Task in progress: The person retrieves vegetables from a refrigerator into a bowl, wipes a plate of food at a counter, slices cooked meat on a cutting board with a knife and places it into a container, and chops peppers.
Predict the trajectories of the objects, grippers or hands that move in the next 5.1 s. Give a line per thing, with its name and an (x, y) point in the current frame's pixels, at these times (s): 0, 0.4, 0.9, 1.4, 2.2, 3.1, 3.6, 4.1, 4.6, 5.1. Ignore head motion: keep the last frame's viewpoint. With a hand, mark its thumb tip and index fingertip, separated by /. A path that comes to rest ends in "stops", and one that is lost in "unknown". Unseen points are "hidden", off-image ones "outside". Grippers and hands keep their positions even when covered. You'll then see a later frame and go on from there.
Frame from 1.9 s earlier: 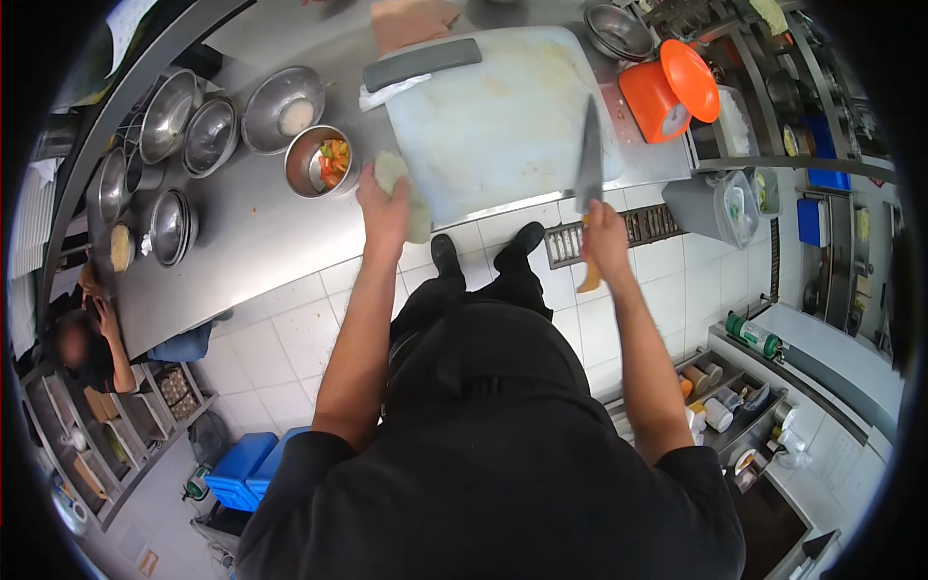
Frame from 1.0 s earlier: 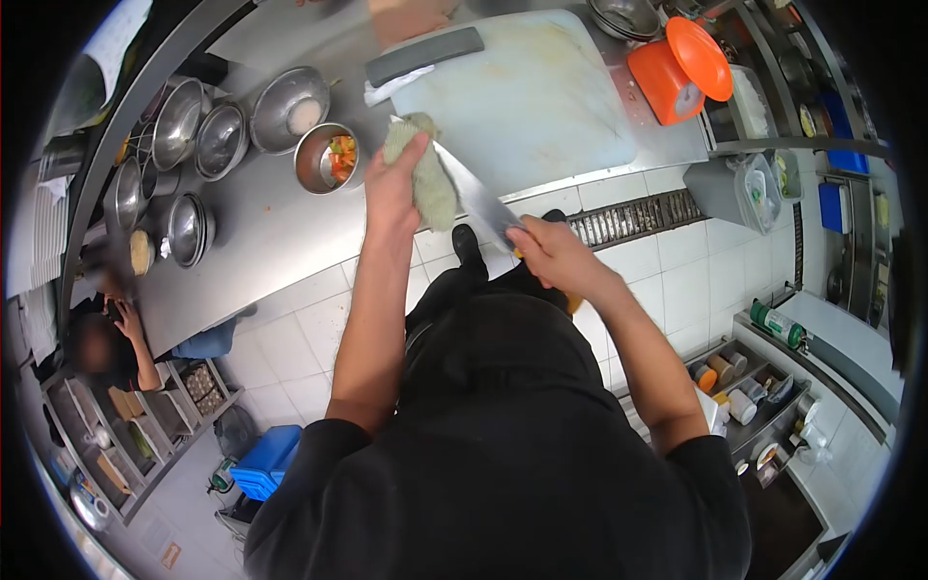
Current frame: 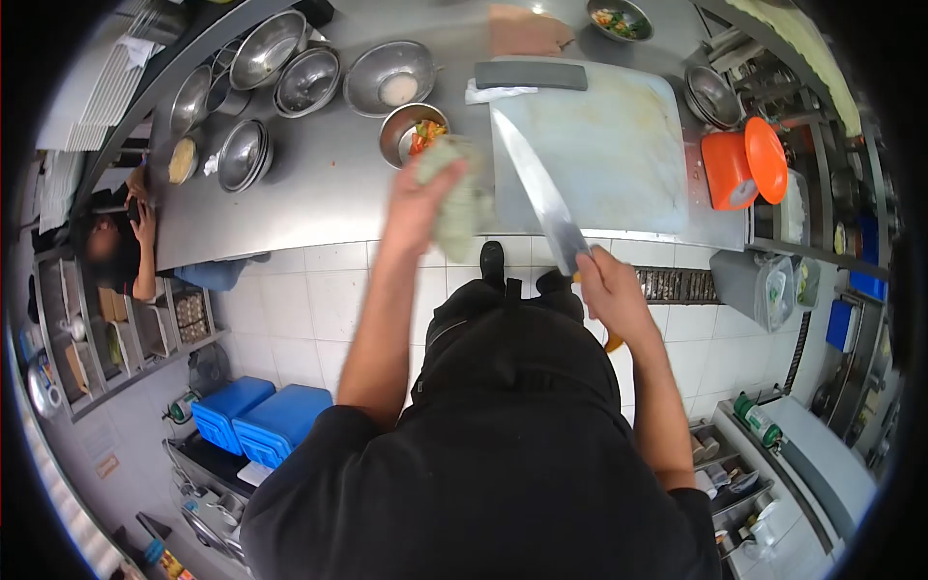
chef's knife with yellow handle: (554, 220) (631, 206) (644, 173) (654, 174) (654, 174) (638, 149) (652, 174) (652, 162) (662, 169) (648, 171)
pale green cloth: (455, 200) (354, 190) (345, 193) stops
small straight-sided steel pot: (415, 135) (415, 135) (440, 150) (538, 144) (552, 127) (414, 143) (421, 148) stops
handful of red and green pepper pieces: (426, 136) (426, 136) (445, 146) (523, 145) (546, 144) (579, 153) (579, 153) (591, 151) (594, 156) (595, 158)
left hand: (462, 167)/(461, 159) (350, 164)/(330, 159) (408, 158)/(398, 167) (506, 137)/(498, 132) (529, 116)/(518, 109) (392, 157)/(392, 168) (429, 153)/(418, 150) (598, 152)/(597, 138) (594, 148)/(597, 134) (592, 152)/(587, 142)
right hand: (582, 258)/(588, 276) (635, 235)/(639, 249) (652, 204)/(662, 202) (536, 161)/(534, 136) (569, 153)/(562, 150) (642, 161)/(639, 146) (666, 217)/(676, 193) (673, 207)/(673, 186) (678, 221)/(682, 207) (668, 222)/(670, 200)

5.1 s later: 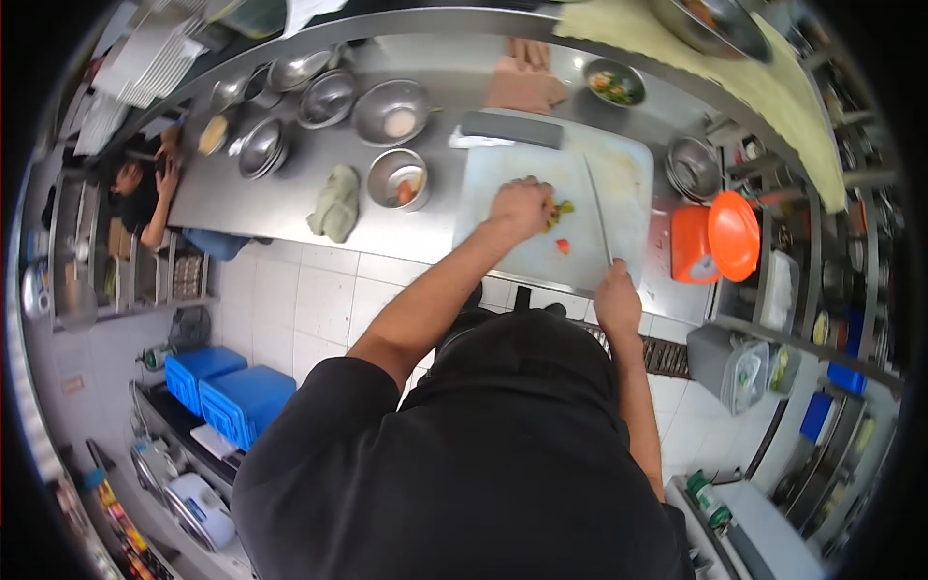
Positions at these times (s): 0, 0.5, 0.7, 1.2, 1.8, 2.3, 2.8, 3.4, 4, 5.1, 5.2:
pale green cloth: (335, 203) (335, 203) (335, 203) (335, 203) (335, 203) (335, 203) (335, 203) (329, 197) (264, 181) (303, 194) (298, 208)
round steel mixing bowl: (693, 167) (693, 167) (693, 167) (691, 163) (433, 79) (372, 89) (343, 83) (324, 99) stops
round steel mixing bowl: (328, 97) (328, 97) (328, 97) (328, 97) (328, 97) (326, 99) (228, 118) (234, 167) (250, 158) (232, 142) (258, 144)
left hand: (544, 207)/(543, 197) (510, 206)/(511, 181) (469, 198)/(465, 175) (380, 245)/(369, 230) (276, 161)/(269, 157) (302, 97)/(304, 98) (221, 138)/(226, 137) (220, 187)/(232, 196) (235, 174)/(234, 185) (214, 160)/(218, 165) (237, 159)/(244, 166)
right hand: (609, 282)/(617, 262) (617, 270)/(636, 242) (636, 232)/(660, 219) (681, 167)/(672, 159) (439, 102)/(444, 106) (373, 95)/(382, 96) (339, 91)/(351, 100) (327, 201)/(319, 176) (255, 188)/(246, 178) (302, 209)/(294, 191) (303, 207)/(299, 189)

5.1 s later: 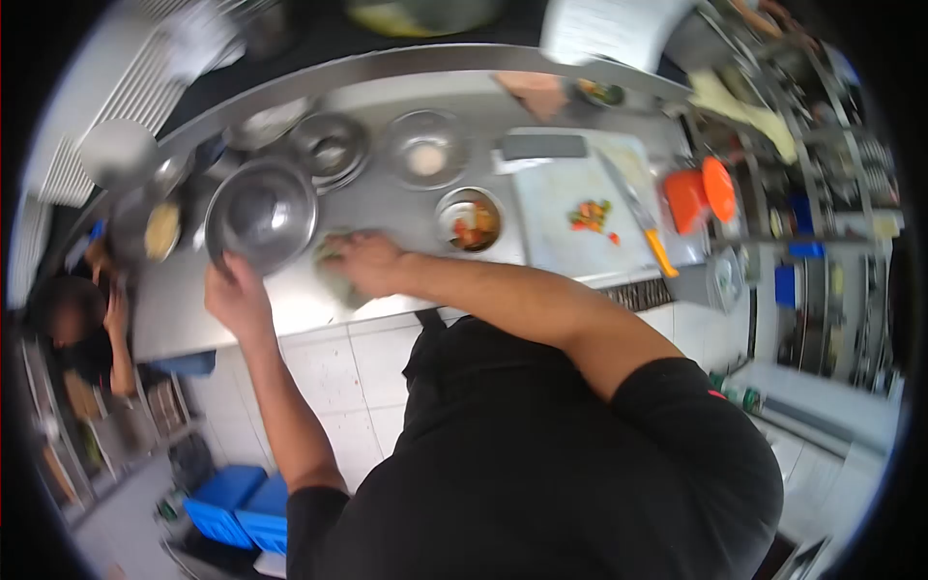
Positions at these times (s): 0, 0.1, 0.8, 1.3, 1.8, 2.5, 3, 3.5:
chef's knife with yellow handle: (638, 215) (638, 215) (639, 211) (650, 233) (638, 231) (640, 218) (625, 212) (622, 208)
pale green cloth: (338, 267) (349, 285) (359, 266) stops
handful of red and green pepper pieces: (590, 216) (590, 216) (590, 216) (590, 216) (598, 206) (615, 214) (613, 216) (607, 218)
round steel mixing bowl: (261, 217) (314, 211) (657, 158) stops
left hand: (232, 252)/(238, 259) (280, 241)/(288, 248) (645, 153)/(635, 160) (640, 144)/(622, 148) (613, 212)/(608, 203) (622, 214)/(626, 208) (624, 213)/(623, 216) (622, 213)/(621, 215)
right hand: (364, 284)/(341, 265) (380, 280)/(361, 261) (658, 248)/(663, 226) (668, 263)/(672, 259) (653, 265)/(660, 264) (657, 247)/(663, 244) (642, 247)/(650, 244) (636, 241)/(645, 239)

